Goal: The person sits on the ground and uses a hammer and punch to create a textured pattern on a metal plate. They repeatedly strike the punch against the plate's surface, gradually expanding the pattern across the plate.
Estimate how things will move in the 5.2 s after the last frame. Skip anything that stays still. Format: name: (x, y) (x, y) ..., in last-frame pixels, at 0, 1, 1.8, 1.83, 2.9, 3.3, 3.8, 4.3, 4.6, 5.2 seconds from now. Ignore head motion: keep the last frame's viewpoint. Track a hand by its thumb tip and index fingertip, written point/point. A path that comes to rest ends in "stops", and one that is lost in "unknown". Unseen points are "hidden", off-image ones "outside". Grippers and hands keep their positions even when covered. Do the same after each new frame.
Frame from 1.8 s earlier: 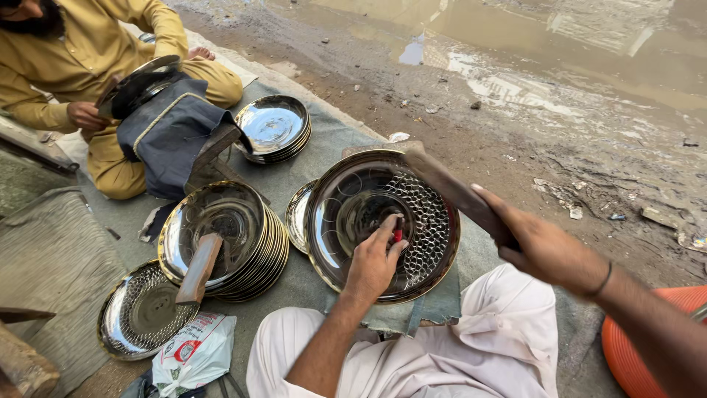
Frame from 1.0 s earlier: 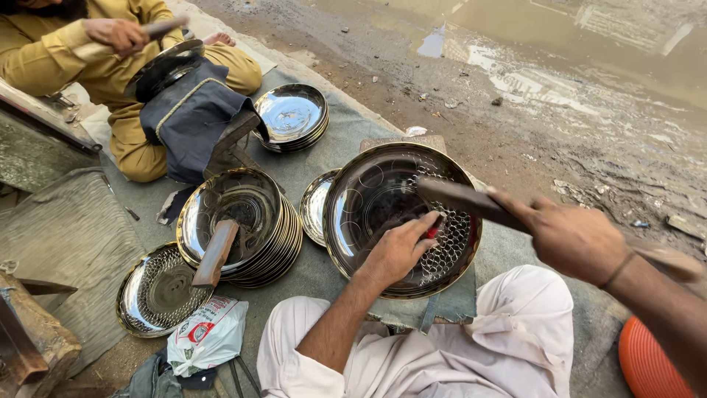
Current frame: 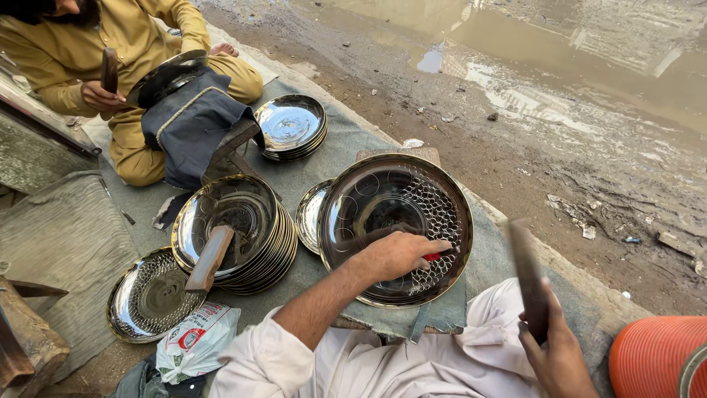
long wooden mallet stick: (536, 315) (458, 207) (514, 239) (518, 239) (477, 204) (503, 211) (483, 223) (526, 344) (525, 324) (444, 208)
red-handled metal punch: (435, 255) (381, 251) (415, 244) (417, 244) (388, 248) (392, 247) (402, 245) (435, 271) (433, 264) (384, 250)
left hand: (427, 267)/(448, 245) (395, 257)/(378, 242) (419, 258)/(416, 227) (420, 259)/(420, 227) (401, 256)/(385, 235) (403, 257)/(393, 234) (410, 257)/(400, 225) (427, 282)/(455, 264) (423, 279)/(446, 255) (396, 259)/(377, 234)
right hand: (521, 335)/(536, 287) (453, 213)/(405, 203) (528, 264)/(505, 215) (526, 274)/(511, 220) (471, 213)/(431, 188) (481, 208)/(432, 187) (497, 244)/(464, 194) (517, 371)/(530, 316) (515, 348)/(529, 294) (469, 221)/(417, 192)

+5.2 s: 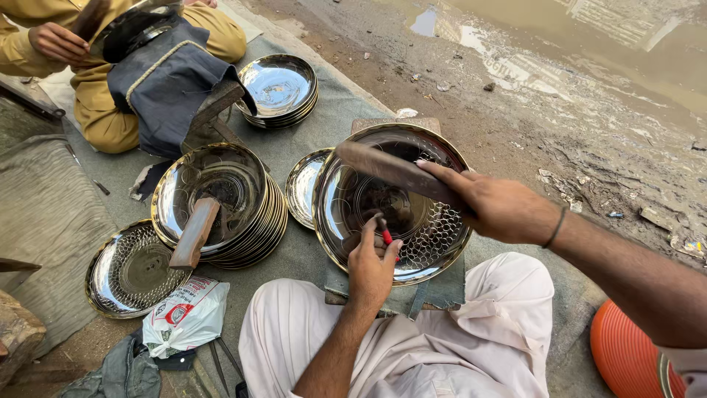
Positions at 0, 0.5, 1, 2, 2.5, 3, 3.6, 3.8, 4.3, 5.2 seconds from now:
long wooden mallet stick: (453, 192) (529, 216) (532, 291) (478, 211) (512, 211) (516, 334) (516, 284) (501, 230) (441, 174) (517, 226)
red-handled metal punch: (386, 233) (420, 228) (436, 248) (389, 237) (417, 241) (433, 268) (416, 249) (400, 237) (369, 240) (384, 234)
left hand: (398, 243)/(378, 217) (426, 243)/(422, 204) (433, 265)/(453, 235) (400, 250)/(385, 220) (418, 257)/(422, 221) (422, 281)/(451, 262) (415, 265)/(429, 232) (403, 255)/(401, 221) (385, 246)/(366, 240) (393, 248)/(388, 215)
right hand: (479, 207)/(425, 175) (520, 228)/(484, 183) (520, 328)/(534, 280) (486, 226)/(446, 192) (510, 241)/(495, 172) (512, 359)/(526, 312) (515, 304)/(512, 258) (509, 250)/(492, 203) (437, 186)/(406, 165) (450, 277)/(447, 243)

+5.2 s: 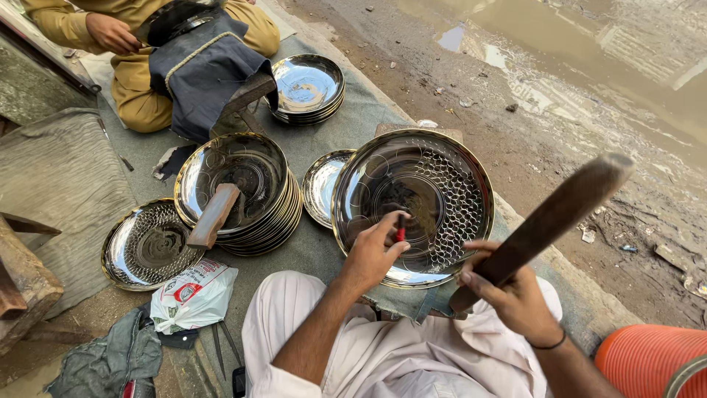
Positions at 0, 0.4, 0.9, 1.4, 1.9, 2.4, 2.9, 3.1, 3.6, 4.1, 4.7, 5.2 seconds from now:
long wooden mallet stick: (536, 234) (498, 207) (508, 267) (522, 275) (517, 204) (515, 309) (520, 301) (523, 245) (491, 194) (529, 242) (510, 330) (521, 225)
red-handled metal punch: (401, 231) (410, 230) (418, 244) (405, 227) (398, 234) (428, 256) (406, 236) (409, 237) (385, 239) (409, 240) (428, 265) (404, 236)
left hand: (409, 246)/(407, 213) (419, 244)/(415, 205) (415, 263)/(423, 230) (411, 242)/(405, 214) (407, 247)/(391, 219) (424, 272)/(441, 242) (411, 254)/(405, 219) (415, 251)/(411, 216) (397, 250)/(379, 225) (414, 258)/(409, 224) (426, 278)/(443, 256) (409, 254)/(401, 220)
right hand: (464, 279)/(463, 245) (496, 239)/(505, 211) (516, 295)/(505, 255) (515, 299)/(525, 257) (504, 207)/(472, 186) (517, 335)/(514, 279) (514, 325)/(530, 273) (516, 272)/(517, 207) (475, 198)/(432, 185) (529, 254)/(488, 215) (503, 359)/(522, 309) (517, 245)/(484, 200)

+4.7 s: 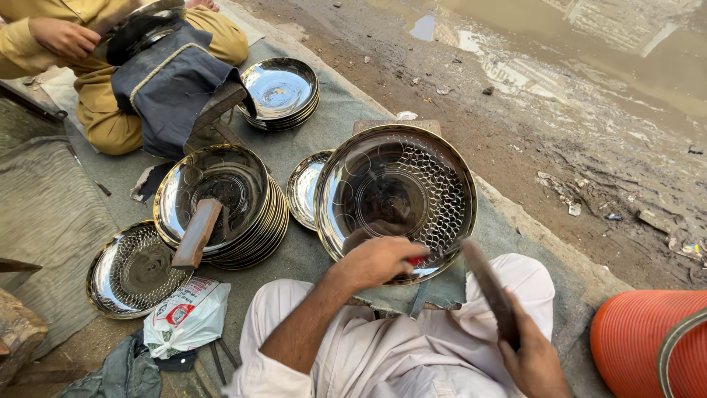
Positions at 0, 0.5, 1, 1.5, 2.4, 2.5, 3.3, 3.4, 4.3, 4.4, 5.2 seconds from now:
long wooden mallet stick: (504, 315) (504, 210) (478, 202) (516, 212) (454, 164) (486, 170) (517, 323) (531, 301) (440, 159) (490, 165) (463, 164)
red-handled metal punch: (416, 260) (390, 233) (386, 232) (400, 233) (382, 233) (385, 230) (430, 260) (407, 234) (385, 238) stops
left hand: (415, 273)/(430, 249) (397, 250)/(386, 218) (395, 251)/(382, 220) (407, 251)/(397, 215) (396, 242)/(377, 221) (398, 241)/(379, 216) (429, 270)/(441, 243) (413, 249)/(410, 223) (401, 244)/(382, 234) (402, 244)/(386, 238) (407, 244)/(390, 240)
right hand: (500, 344)/(514, 293) (502, 231)/(465, 189) (497, 226)/(459, 182) (517, 234)/(493, 180) (455, 180)/(414, 141) (465, 182)/(423, 159) (510, 340)/(529, 287) (515, 322)/(537, 274) (447, 171)/(411, 137) (467, 174)/(423, 173) (453, 178)/(409, 146)

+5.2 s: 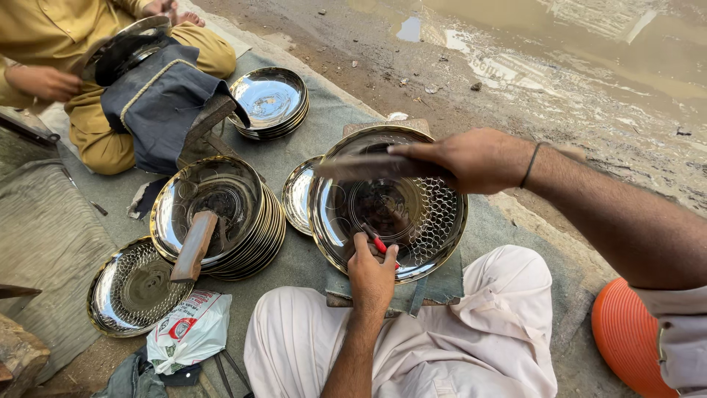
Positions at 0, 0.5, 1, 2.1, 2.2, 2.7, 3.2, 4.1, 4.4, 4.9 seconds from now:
long wooden mallet stick: (442, 165) (493, 169) (472, 168) (488, 161) (452, 164) (431, 151) (509, 201) (540, 318) (527, 306) (454, 186)
red-handled metal punch: (378, 243) (394, 235) (389, 237) (394, 237) (399, 235) (392, 236) (418, 230) (440, 256) (427, 249) (391, 241)
left hand: (395, 246)/(378, 244) (408, 249)/(395, 230) (403, 248)/(380, 221) (408, 247)/(393, 227) (412, 247)/(399, 222) (407, 243)/(388, 230) (428, 248)/(416, 217) (435, 271)/(450, 243) (432, 261)/(441, 231) (405, 249)/(384, 229)
right hand: (433, 179)/(389, 151) (485, 173)/(435, 163) (488, 182)/(434, 146) (470, 171)/(421, 171) (446, 177)/(409, 145) (442, 169)/(393, 133) (515, 228)/(483, 181) (524, 331)/(557, 282) (522, 329)/(527, 276) (466, 211)/(447, 155)

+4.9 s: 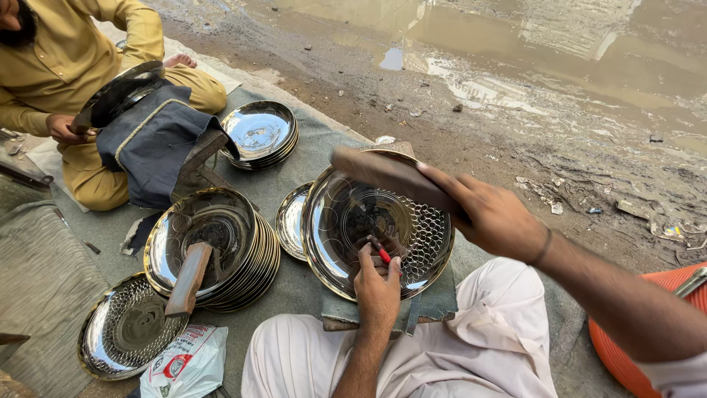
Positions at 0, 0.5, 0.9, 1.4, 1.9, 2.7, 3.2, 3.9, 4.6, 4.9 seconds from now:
long wooden mallet stick: (436, 195) (459, 196) (522, 282) (533, 296) (508, 262) (493, 210) (515, 292) (519, 296) (463, 207) (446, 197)
red-handled metal punch: (382, 253) (398, 246) (425, 256) (423, 255) (399, 240) (406, 237) (414, 251) (419, 249) (374, 243) (372, 245)
left hand: (396, 259)/(375, 242) (409, 259)/(392, 232) (424, 271)/(431, 240) (424, 270)/(431, 240) (405, 253)/(396, 228) (409, 253)/(400, 227) (419, 263)/(423, 235) (417, 262)/(432, 236) (388, 247)/(368, 232) (386, 245)/(366, 233)
right hand: (450, 218)/(427, 166) (480, 209)/(439, 181) (517, 311)/(524, 251) (516, 316)/(537, 270) (513, 286)/(499, 230) (505, 239)/(481, 191) (520, 320)/(518, 265) (515, 315)/(537, 266) (470, 205)/(424, 184) (429, 203)/(385, 172)

